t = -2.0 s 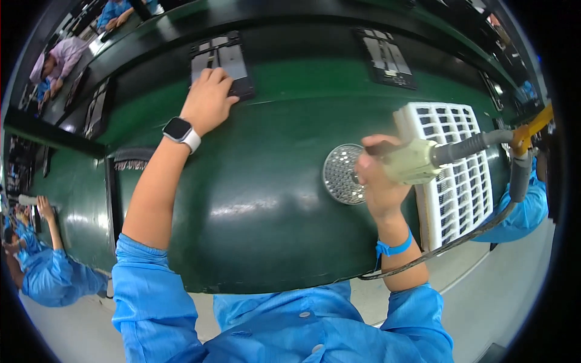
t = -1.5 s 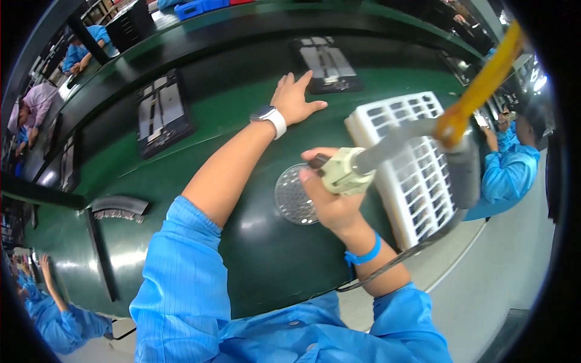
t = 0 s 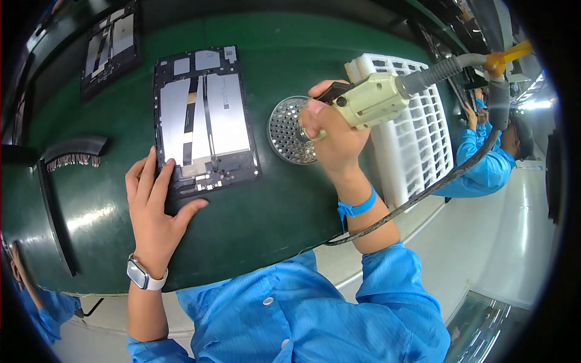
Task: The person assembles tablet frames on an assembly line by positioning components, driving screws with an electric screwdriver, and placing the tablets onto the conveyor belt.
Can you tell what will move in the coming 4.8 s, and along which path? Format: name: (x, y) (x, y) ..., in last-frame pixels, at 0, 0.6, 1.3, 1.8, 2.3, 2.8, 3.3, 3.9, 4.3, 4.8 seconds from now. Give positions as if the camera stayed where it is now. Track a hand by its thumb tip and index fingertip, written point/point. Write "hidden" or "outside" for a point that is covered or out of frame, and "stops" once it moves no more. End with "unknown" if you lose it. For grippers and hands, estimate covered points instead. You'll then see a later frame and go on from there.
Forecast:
pale green electric screwdriver: (370, 101) (391, 104) (383, 102) (387, 102) (402, 93) (324, 80) (317, 83) (376, 67) stops
black tablet frame with silver panel: (203, 121) (208, 131) (208, 131) (207, 134) (223, 214) (224, 222) (224, 220) (222, 219) stops
left hand: (188, 197)/(166, 162) (105, 159)/(102, 135) (222, 48)/(216, 40) (218, 53)/(213, 46) (232, 133)/(231, 124) (232, 139)/(234, 140) stops
right hand: (310, 104)/(318, 91) (332, 101)/(335, 82) (321, 100)/(334, 80) (326, 97)/(333, 79) (328, 88)/(327, 70) (245, 101)/(247, 84) (244, 104)/(239, 91) (319, 66)/(318, 58) stops

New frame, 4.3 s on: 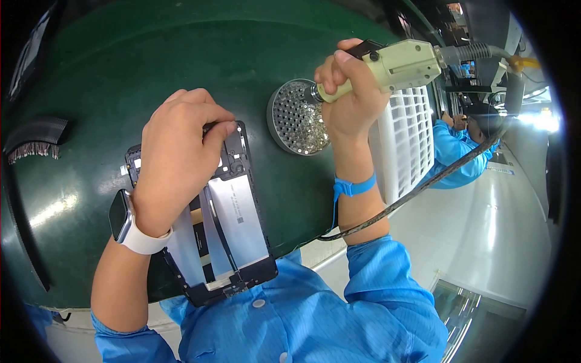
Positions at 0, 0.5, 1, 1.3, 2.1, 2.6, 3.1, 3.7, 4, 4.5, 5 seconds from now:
pale green electric screwdriver: (399, 67) (400, 66) (376, 95) (360, 96) (365, 109) (355, 109) (422, 121) (394, 115) (403, 127) (398, 119) (383, 128)
black tablet frame with silver panel: (209, 216) (209, 217) (207, 219) (207, 218) (204, 222) (206, 234) (184, 119) outside hidden hidden hidden
curved black strip of small components: (35, 137) (35, 137) (35, 137) (35, 137) (35, 137) (35, 137) (35, 137) (35, 137) (35, 137) (38, 151) (32, 183)
left hand: (222, 125)/(226, 122) (223, 124)/(225, 122) (229, 121)/(230, 120) (229, 120)/(231, 120) (229, 120)/(231, 119) (225, 162)/(223, 144) (202, 209)/(207, 169) (163, 13)/outside (99, 58)/(88, 27) (57, 118)/(43, 104) (58, 106)/(48, 85)
right hand: (344, 53)/(343, 47) (342, 54)/(342, 46) (267, 105)/(272, 71) (252, 117)/(260, 86) (253, 124)/(260, 95) (246, 130)/(257, 100) (353, 105)/(359, 83) (328, 106)/(339, 87) (334, 112)/(346, 94) (330, 109)/(342, 90) (325, 116)/(336, 98)

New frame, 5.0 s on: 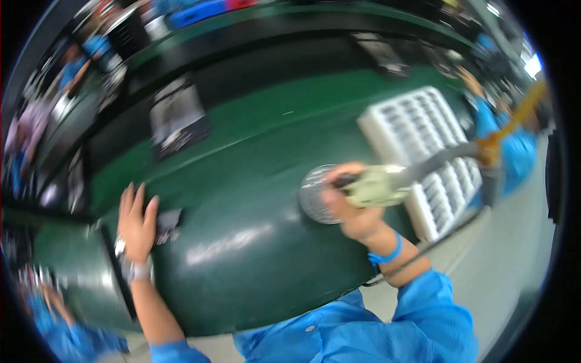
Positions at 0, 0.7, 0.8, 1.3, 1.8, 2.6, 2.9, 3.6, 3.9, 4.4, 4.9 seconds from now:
pale green electric screwdriver: (374, 186) (348, 199) (348, 199) (346, 193) (340, 192) (344, 185) (349, 183) (350, 183) (348, 182) (354, 181) (358, 180)
left hand: (154, 201)/(141, 186) (136, 218)/(127, 211) (136, 218)/(128, 211) (139, 210)/(133, 204) (145, 205)/(137, 193) (146, 191)/(139, 180) (149, 188)/(141, 178) (153, 187)/(144, 176) (152, 187)/(143, 180) (154, 187)/(145, 181) (163, 191)/(148, 180)
right hand: (326, 193)/(331, 178) (314, 212)/(318, 200) (314, 213)/(318, 201) (310, 207)/(314, 190) (308, 208)/(310, 193) (310, 196)/(313, 180) (313, 190)/(316, 179) (312, 192)/(314, 180) (310, 192)/(313, 179) (314, 190)/(315, 177) (318, 189)/(321, 174)

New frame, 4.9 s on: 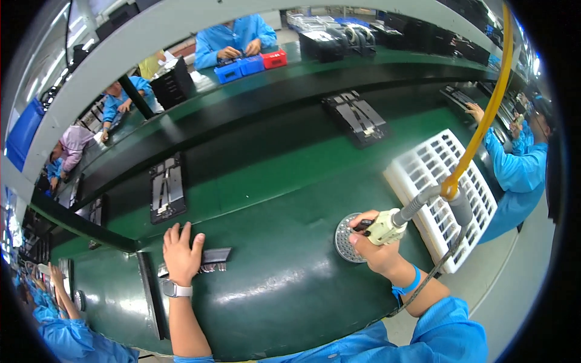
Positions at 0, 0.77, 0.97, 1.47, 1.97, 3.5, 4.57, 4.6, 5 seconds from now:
pale green electric screwdriver: (385, 228) (386, 220) (386, 221) (363, 226) (371, 231) (371, 227) (412, 220) stops
left hand: (201, 237)/(187, 225) (222, 235)/(205, 219) (222, 237)/(204, 220) (215, 242)/(199, 223) (232, 249)/(217, 225) (226, 246)/(222, 224) (235, 250)/(226, 230) (234, 251)/(225, 230) (195, 246)/(175, 230)
right hand: (350, 238)/(352, 225) (354, 230)/(361, 217) (352, 231)/(360, 219) (336, 234)/(338, 224) (344, 240)/(346, 226) (346, 234)/(349, 221) (372, 231)/(373, 214) stops

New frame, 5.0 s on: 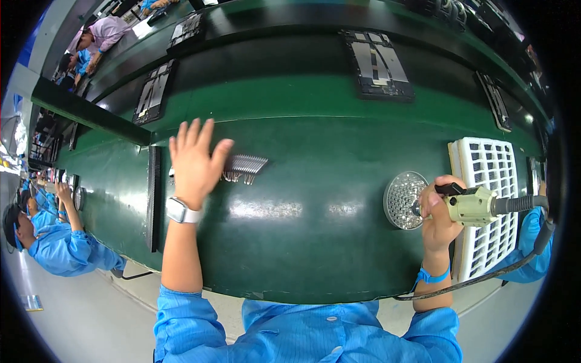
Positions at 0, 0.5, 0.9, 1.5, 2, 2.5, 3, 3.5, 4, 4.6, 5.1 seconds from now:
pale green electric screwdriver: (471, 207) (470, 207) (472, 210) (465, 208) (427, 186) (454, 186) (460, 192) (448, 192) (441, 191) (431, 190) (446, 189)
black tablet frame with silver panel: (378, 64) (378, 64) (378, 64) (378, 64) (378, 64) (346, 56) (337, 164) (340, 168) (338, 172) (353, 177) (353, 177)
curved black strip of small components: (222, 164) (222, 164) (218, 167) (222, 168) (239, 172) (267, 179) (312, 189) stops
left hand: (230, 143)/(211, 122) (200, 137)/(191, 126) (178, 176)/(185, 150) (184, 178)/(189, 148) (312, 101)/(306, 66) (319, 55)/(320, 50) (294, 205)/(292, 187) (315, 230)/(306, 199) (313, 232)/(303, 202) (253, 164)/(255, 151) (317, 133)/(313, 125)
right hand: (432, 197)/(439, 179) (431, 196)/(438, 179) (433, 197)/(440, 179) (427, 197)/(436, 182) (408, 187)/(416, 171) (420, 184)/(432, 172) (417, 190)/(420, 174) (407, 191)/(411, 177) (399, 191)/(404, 178) (402, 190)/(422, 172) (413, 186)/(427, 173)

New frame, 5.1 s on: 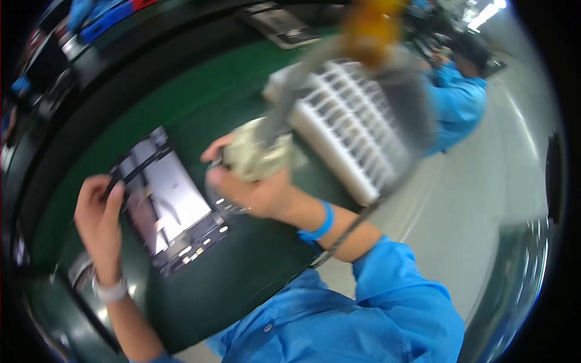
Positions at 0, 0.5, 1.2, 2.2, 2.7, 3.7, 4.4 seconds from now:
pale green electric screwdriver: (257, 150) (277, 143) (277, 145) (223, 143) (212, 147) (279, 115) (258, 128)
black tablet frame with silver panel: (166, 201) (166, 201) (171, 202) (206, 279) stops
left hand: (118, 186)/(113, 181) (160, 127)/(155, 122) (162, 127)/(158, 123) (192, 207)/(192, 204) unknown
right hand: (215, 174)/(217, 153) (225, 166)/(224, 146) (224, 167)/(223, 145) (178, 183)/(170, 167) (177, 183)/(166, 171) (235, 137)/(234, 124) (218, 148)/(223, 132)

